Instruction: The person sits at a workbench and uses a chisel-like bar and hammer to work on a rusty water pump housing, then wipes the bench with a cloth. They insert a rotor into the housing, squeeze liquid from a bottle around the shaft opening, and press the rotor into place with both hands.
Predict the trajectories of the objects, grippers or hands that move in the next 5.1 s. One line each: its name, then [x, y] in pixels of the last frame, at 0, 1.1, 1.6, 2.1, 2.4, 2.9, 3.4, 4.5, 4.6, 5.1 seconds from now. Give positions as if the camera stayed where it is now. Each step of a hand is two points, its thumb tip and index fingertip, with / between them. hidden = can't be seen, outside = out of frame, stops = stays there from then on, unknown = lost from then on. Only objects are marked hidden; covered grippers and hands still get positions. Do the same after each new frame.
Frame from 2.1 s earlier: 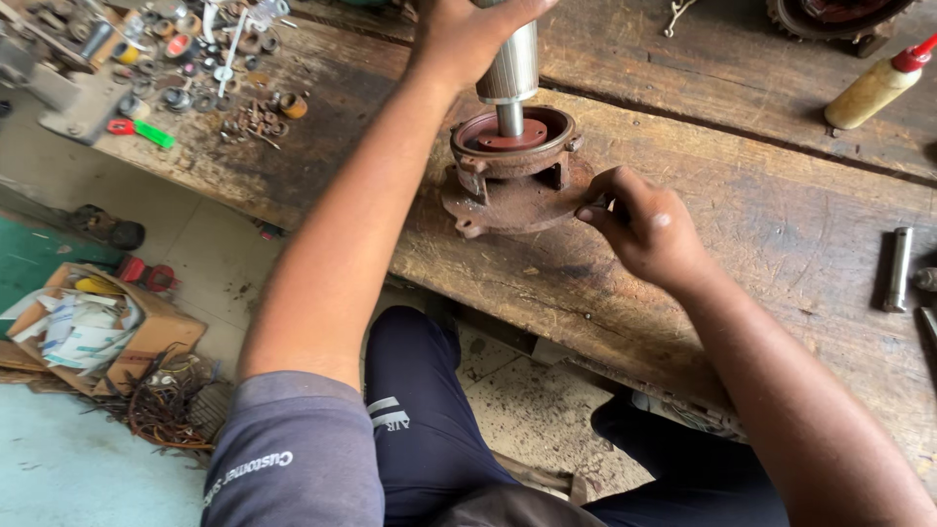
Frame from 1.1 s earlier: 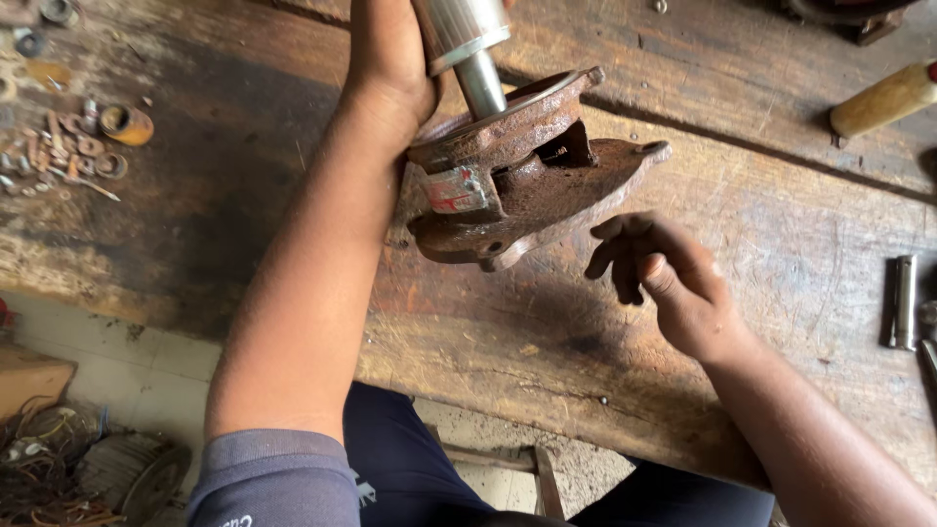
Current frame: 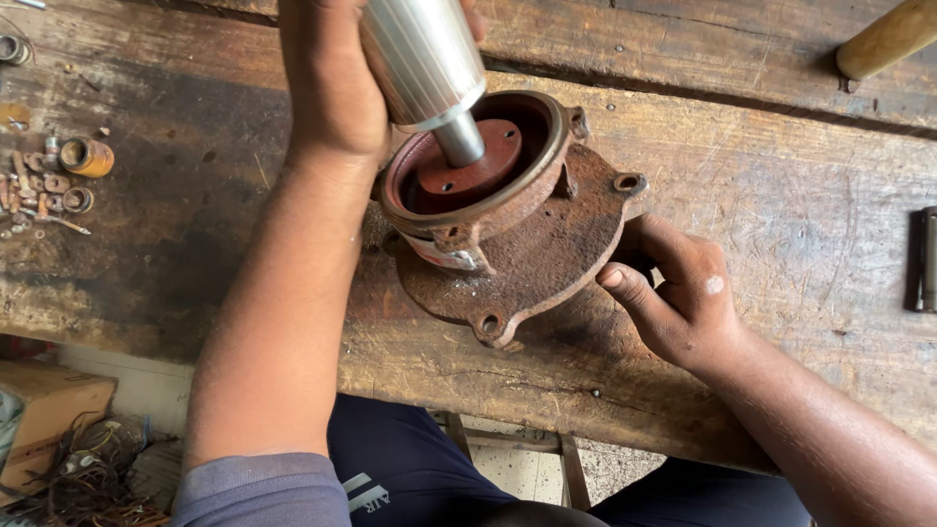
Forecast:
silver cylindrical rotor with shaft: [419, 47] [514, 145] [493, 118] [482, 91] [486, 100] [493, 111] [510, 110] [508, 107] [509, 99] [515, 86]
rusty flanged pump housing: [505, 220] [595, 327] [588, 342] [566, 321] [580, 334] [592, 342] [616, 327] [611, 313] [605, 309] [624, 298]
squeeze bottle with red nozzle: [889, 38] [889, 38] [889, 38] [889, 38] [889, 38] [889, 38] [889, 38] [889, 38] [887, 30] outside
left hand: outside [512, 109]/[539, 89] [490, 104]/[513, 71] [456, 45]/[509, 50] [468, 62]/[505, 57] [486, 74]/[518, 55] [513, 77]/[537, 52] [518, 85]/[527, 60] [510, 79]/[523, 57] [510, 41]/[530, 31]
right hand: [601, 274]/[607, 246] [739, 321]/[731, 265] [694, 392]/[705, 303] [653, 381]/[690, 324] [678, 414]/[714, 322] [684, 426]/[735, 333] [731, 394]/[761, 280] [826, 70]/outside [833, 47]/outside outside

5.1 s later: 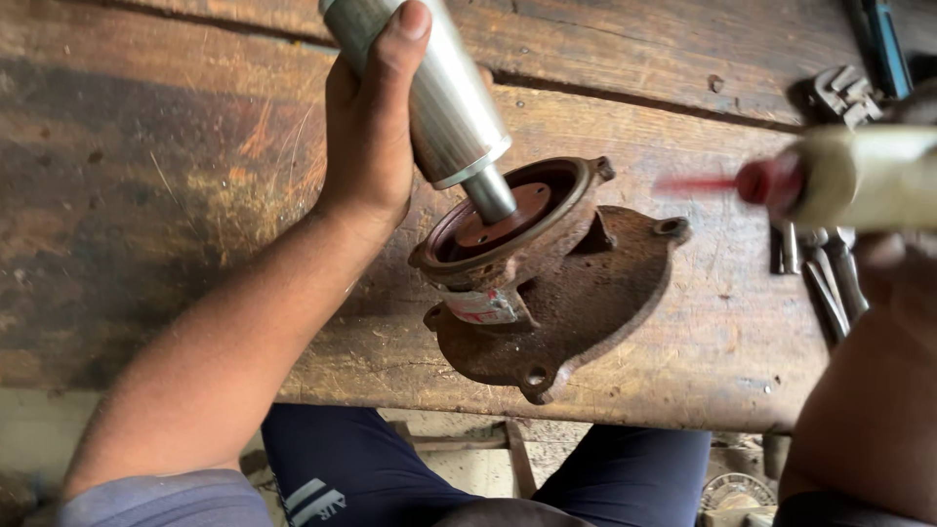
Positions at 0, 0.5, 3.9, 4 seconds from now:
silver cylindrical rotor with shaft: [427, 81] [473, 100] hidden hidden
squeeze bottle with red nozzle: [857, 179] [845, 279] [836, 265] [838, 265]
left hand: [415, 33]/[440, 30] [437, 58]/[452, 53] unknown
right hand: [796, 207]/[902, 111] [788, 318]/[860, 230] [873, 327]/[884, 223] [865, 326]/[882, 224]

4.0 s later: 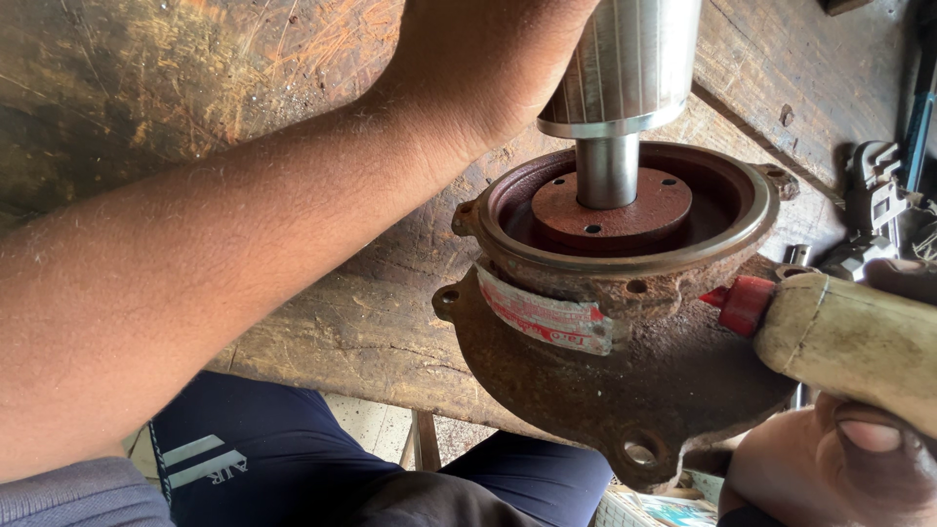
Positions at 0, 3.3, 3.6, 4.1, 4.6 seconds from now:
silver cylindrical rotor with shaft: hidden [610, 45] [587, 17] outside outside
rusty flanged pump housing: hidden [613, 296] [595, 289] [561, 252] [561, 247]
squeeze bottle with red nozzle: [849, 347] [870, 334] [844, 329] [814, 293] [803, 287]
right hand: [864, 415]/[890, 316] [865, 397]/outside [830, 377]/[931, 314] [790, 329]/[925, 227] [775, 315]/[913, 220]

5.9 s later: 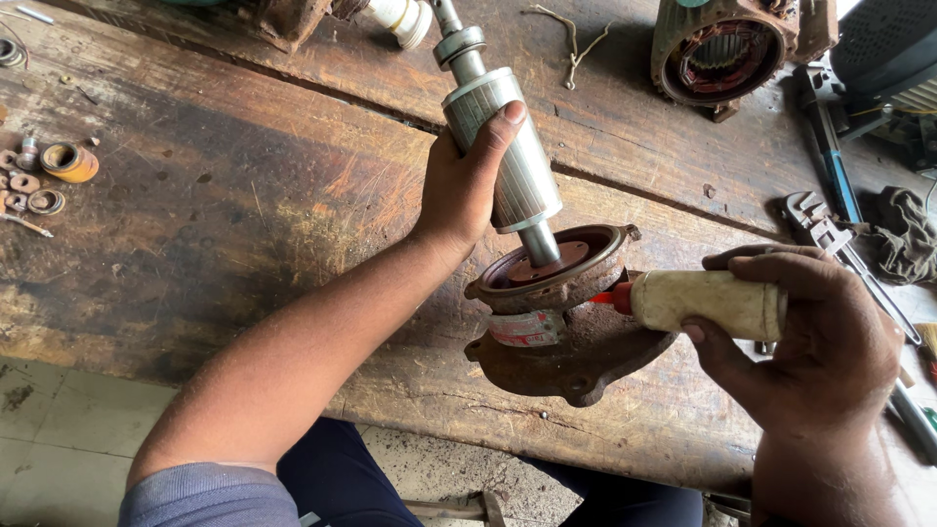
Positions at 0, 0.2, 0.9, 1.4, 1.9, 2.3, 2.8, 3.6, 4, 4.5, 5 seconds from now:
squeeze bottle with red nozzle: [697, 303] [707, 296] [714, 295] [707, 298] [705, 304] [711, 297] [708, 308] [722, 308] [713, 311] [700, 310] [715, 306]
right hand: [690, 317]/[747, 264] [702, 305]/[759, 255] [713, 303]/[756, 245] [698, 304]/[743, 244] [696, 309]/[741, 252] [696, 298]/[746, 244] [700, 308]/[747, 260] [709, 308]/[760, 262] [702, 321]/[751, 271] [690, 318]/[734, 265] [703, 309]/[753, 265]

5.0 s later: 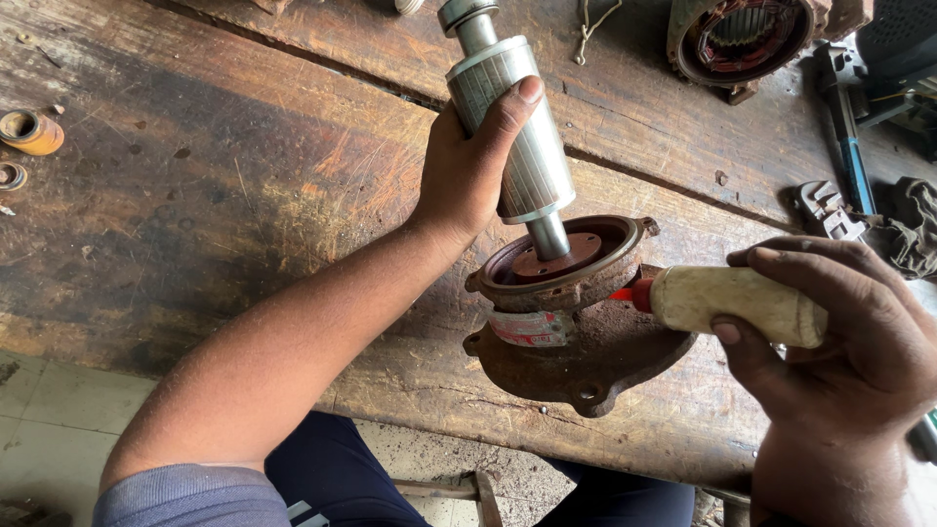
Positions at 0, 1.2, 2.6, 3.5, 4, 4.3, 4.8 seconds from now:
silver cylindrical rotor with shaft: [515, 130] [510, 131] [472, 128] [449, 124] [444, 276] [426, 271] [435, 298]
rusty flanged pump housing: [571, 313] [570, 313] [546, 308] [557, 294] [653, 376] [637, 370] [577, 393]
squeeze bottle with red nozzle: [728, 303] [763, 287] [765, 171] [789, 189] stops
left hand: [530, 102]/[522, 104] [521, 104]/[517, 106] [475, 93]/[469, 97] [450, 92]/[446, 92] [439, 265]/[442, 228] [429, 262]/[436, 226] [429, 333]/[438, 247]
right hand: [715, 306]/[771, 262] [780, 306]/[817, 251] [734, 192]/[796, 161] [652, 274]/[625, 275] [749, 346]/[695, 337] [702, 353]/[666, 326] [682, 290]/[582, 290]

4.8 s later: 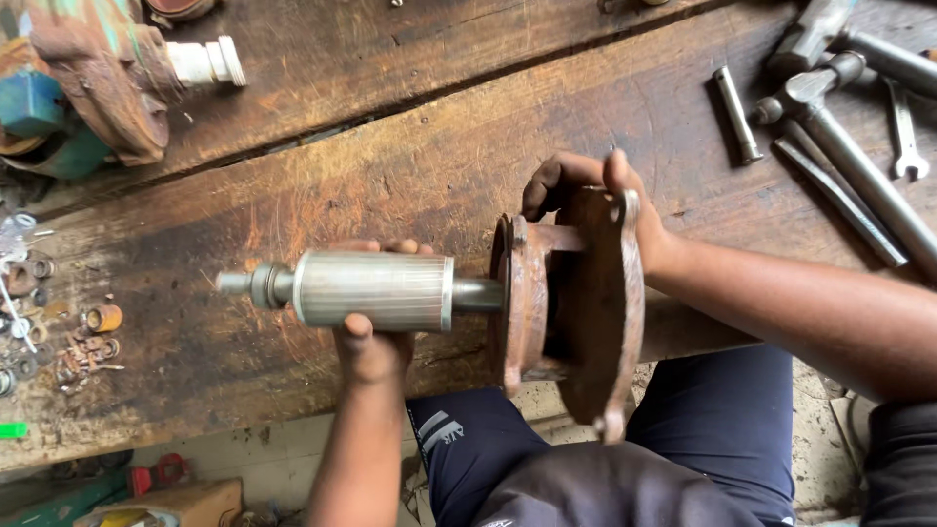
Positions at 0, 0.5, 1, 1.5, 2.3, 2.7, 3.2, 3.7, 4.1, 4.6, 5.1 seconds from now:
silver cylindrical rotor with shaft: [373, 291] [378, 293] [379, 281] [320, 280] [197, 283] [189, 285] [210, 283] [205, 305] [202, 299] [203, 293] [189, 295]
rusty flanged pump housing: [565, 305] [568, 267] [555, 256] [501, 272] [389, 293] [378, 303] [416, 301] [424, 320] [421, 316] [422, 310] [406, 313]
left hand: [359, 326]/[372, 245] [388, 354]/[394, 246] [395, 337]/[394, 236] [324, 307]/[326, 231] [151, 324]/[192, 242] [134, 324]/[189, 245] [213, 343]/[245, 240] [247, 369]/[281, 270] [246, 357]/[280, 261] [246, 350]/[280, 258] [233, 349]/[268, 258]
right hand: [615, 153]/[539, 203] [577, 94]/[549, 161] [624, 353]/[599, 169] [577, 334]/[554, 176] [453, 340]/[443, 207] [471, 357]/[450, 244] [508, 415]/[459, 299] [514, 398]/[484, 292] [513, 404]/[482, 294] [513, 394]/[481, 287] [505, 384]/[465, 283]

